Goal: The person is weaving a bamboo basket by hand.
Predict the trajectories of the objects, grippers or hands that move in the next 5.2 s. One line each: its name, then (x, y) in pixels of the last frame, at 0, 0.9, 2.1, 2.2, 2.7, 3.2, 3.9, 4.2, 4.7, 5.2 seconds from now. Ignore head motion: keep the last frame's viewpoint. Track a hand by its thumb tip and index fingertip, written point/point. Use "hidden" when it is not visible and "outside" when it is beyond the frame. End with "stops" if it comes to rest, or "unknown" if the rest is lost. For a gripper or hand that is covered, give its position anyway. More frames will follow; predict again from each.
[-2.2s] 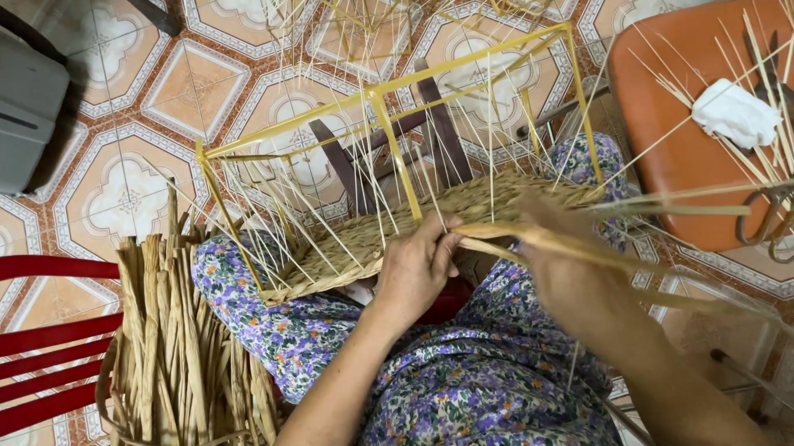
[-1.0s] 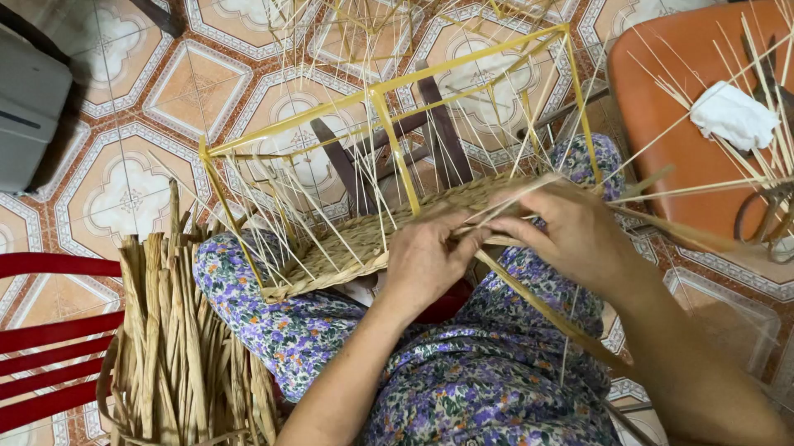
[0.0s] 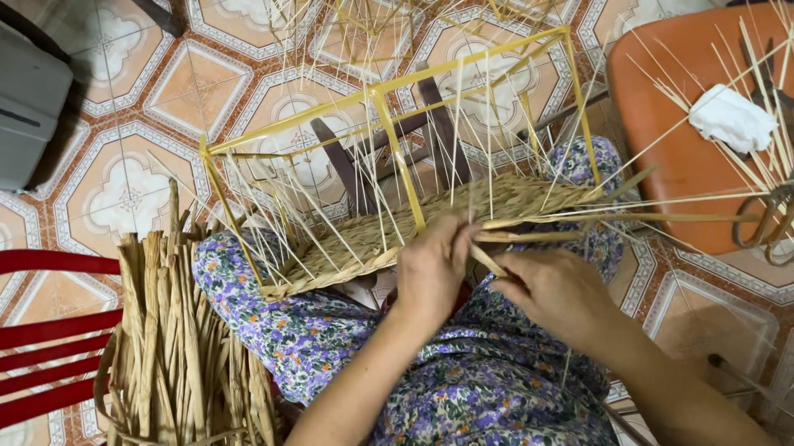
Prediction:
left hand: (479, 228)/(468, 213) (468, 222)/(466, 218) (466, 226)/(455, 211) (487, 233)/(480, 212) (475, 211)/(470, 203) (496, 218)/(485, 216) (503, 225)/(504, 220) (492, 214)/(487, 214) (494, 207)/(495, 212) (501, 218)/(502, 205)
right hand: (495, 278)/(502, 265) (496, 279)/(490, 273) (504, 204)/(513, 208) (506, 208)/(514, 209) (524, 301)/(521, 302) (623, 214)/(567, 219) (534, 219)/(529, 204) (542, 233)/(532, 213) (524, 218)/(521, 179) (526, 209)/(533, 209)

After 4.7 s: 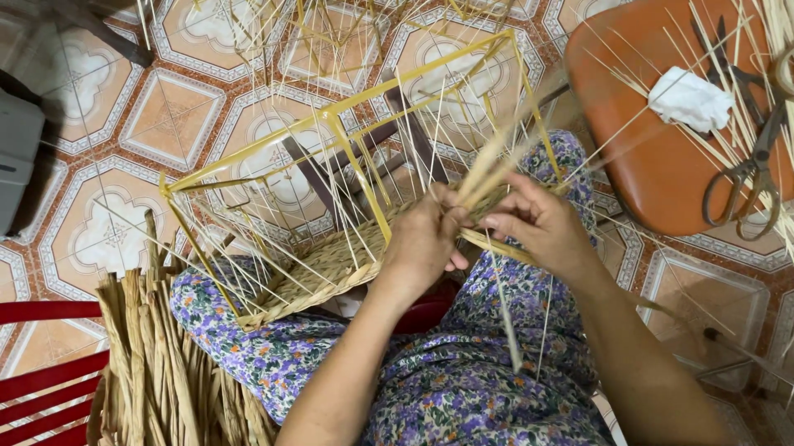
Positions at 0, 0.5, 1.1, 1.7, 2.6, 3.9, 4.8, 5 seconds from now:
left hand: (462, 210)/(464, 214) (469, 220)/(469, 208) (476, 223)/(482, 221) (498, 225)/(497, 217) (460, 200)/(463, 207) (491, 199)/(495, 196) (499, 205)/(498, 206) (494, 202)/(492, 199)
right hand: (493, 217)/(487, 179) (495, 208)/(502, 207) (508, 216)/(511, 213) (585, 236)/(573, 216) (520, 216)/(500, 205) (510, 271)/(514, 274) (563, 225)/(554, 195) (551, 250)/(548, 228)

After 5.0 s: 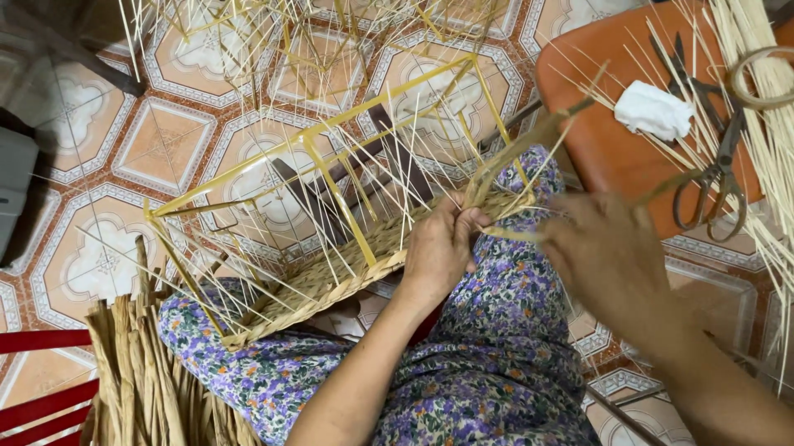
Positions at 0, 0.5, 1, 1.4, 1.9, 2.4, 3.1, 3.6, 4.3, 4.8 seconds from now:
left hand: (478, 213)/(477, 209) (476, 207)/(473, 210) (493, 205)/(496, 214) (485, 217)/(479, 198) (490, 210)/(498, 208) (502, 220)/(510, 211) (499, 204)/(496, 203) (507, 206)/(513, 197) (502, 209)/(488, 213) (507, 186)/(509, 187)
right hand: (536, 258)/(533, 236) (523, 221)/(504, 200) (518, 204)/(512, 171) (513, 203)/(520, 198) (540, 236)/(531, 227) (687, 249)/(665, 232) (537, 212)/(531, 199) (515, 190)/(512, 187) (559, 204)/(566, 193) (537, 244)/(538, 203)

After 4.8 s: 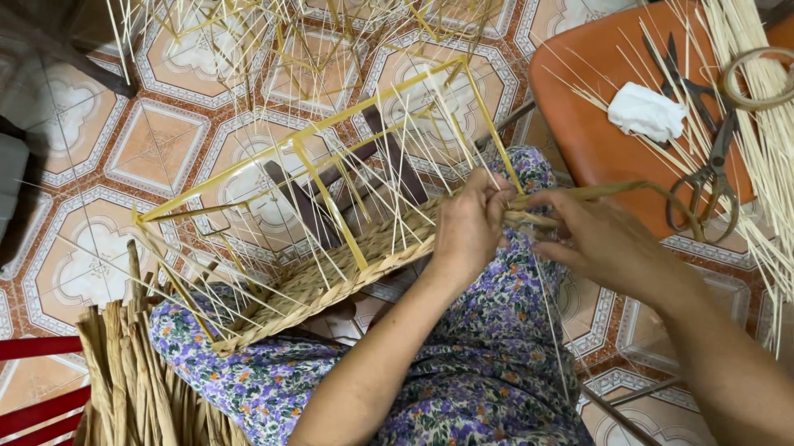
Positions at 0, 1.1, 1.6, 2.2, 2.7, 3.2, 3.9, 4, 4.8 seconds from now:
yellow-framed woven basket: (341, 217) (344, 225) (344, 225) (343, 226) (344, 228) (328, 161) (274, 134) (308, 159) (373, 238)
left hand: (503, 191)/(505, 192) (507, 198)/(498, 208) (506, 202)/(502, 205) (506, 221)/(513, 190) (519, 192)/(509, 180) (371, 13)/(352, 6) (156, 245)/(129, 241) (206, 289)/(178, 287) (224, 388)/(227, 355)
right hand: (534, 249)/(535, 207) (515, 176)/(508, 170) (523, 176)/(506, 160) (566, 216)/(553, 211) (527, 191)/(522, 179) (519, 168)/(515, 148) (457, 131)/(465, 66) (460, 174)/(455, 136) (504, 266)/(511, 228)

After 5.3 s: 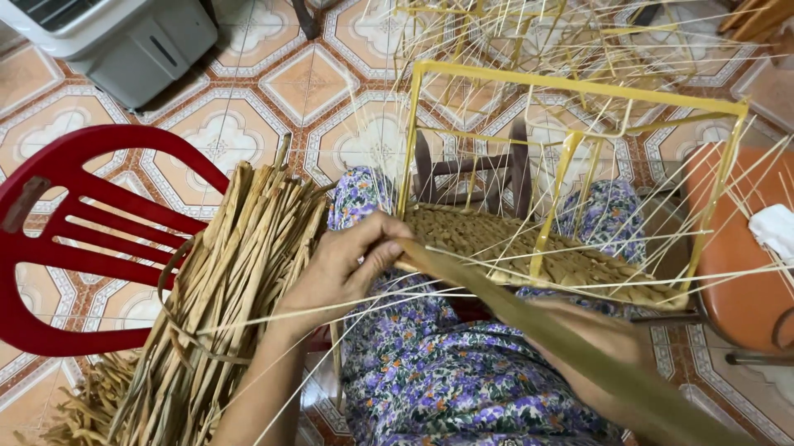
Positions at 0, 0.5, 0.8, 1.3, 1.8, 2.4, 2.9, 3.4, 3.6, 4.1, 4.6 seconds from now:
yellow-framed woven basket: (555, 204) (548, 204) (546, 201) (524, 199) (538, 198) (535, 202) (536, 196) (535, 189) (540, 191) (548, 188) (539, 189)
flat tan dried weaving strand: hidden hidden hidden hidden hidden (377, 321) (447, 297) (521, 272) (552, 262) (477, 239) (415, 247)
left hand: (406, 251)/(412, 245) (388, 233)/(396, 230) (398, 240)/(405, 228) (318, 221)/(324, 197) (226, 245)/(220, 250) (340, 319)/(348, 310) (401, 268)/(403, 235) (375, 249)/(386, 246) (381, 243)/(385, 221) (387, 232)/(386, 224) (389, 232)/(385, 224)
right hand: (535, 342)/(521, 315) (433, 308)/(421, 301) (430, 299)/(420, 258) (424, 300)/(395, 284) (430, 306)/(399, 287) (428, 329)/(412, 279) unknown

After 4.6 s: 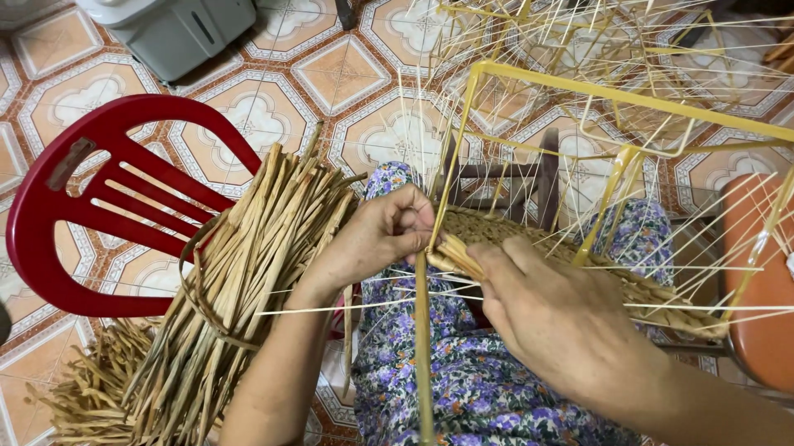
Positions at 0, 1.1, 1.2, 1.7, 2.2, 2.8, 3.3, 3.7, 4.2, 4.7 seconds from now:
yellow-framed woven basket: (599, 211) (602, 222) (600, 221) (599, 216) (604, 220) (606, 224) (604, 225) (604, 227) (605, 224) (612, 224)
flat tan dried weaving strand: (462, 255) (460, 263) (462, 265) (498, 348) (440, 369) (406, 375) (368, 368) (371, 373) (368, 372) (397, 376)
left hand: (430, 236)/(427, 227) (427, 283)/(437, 268) (428, 274)/(435, 263) (438, 232)/(439, 229) (442, 230)/(445, 231) (439, 231)/(440, 237) (435, 232)/(432, 236) (438, 234)/(439, 241) (441, 235)/(441, 239) (453, 257)/(451, 250)
right hand: (489, 294)/(471, 245) (462, 278)/(449, 242) (462, 276)/(448, 244) (489, 270)/(479, 255) (475, 316)/(459, 292) (439, 270)/(447, 260) (440, 285)/(433, 269) (462, 318)/(452, 306) (503, 271)/(488, 274) (468, 191)/(450, 191)

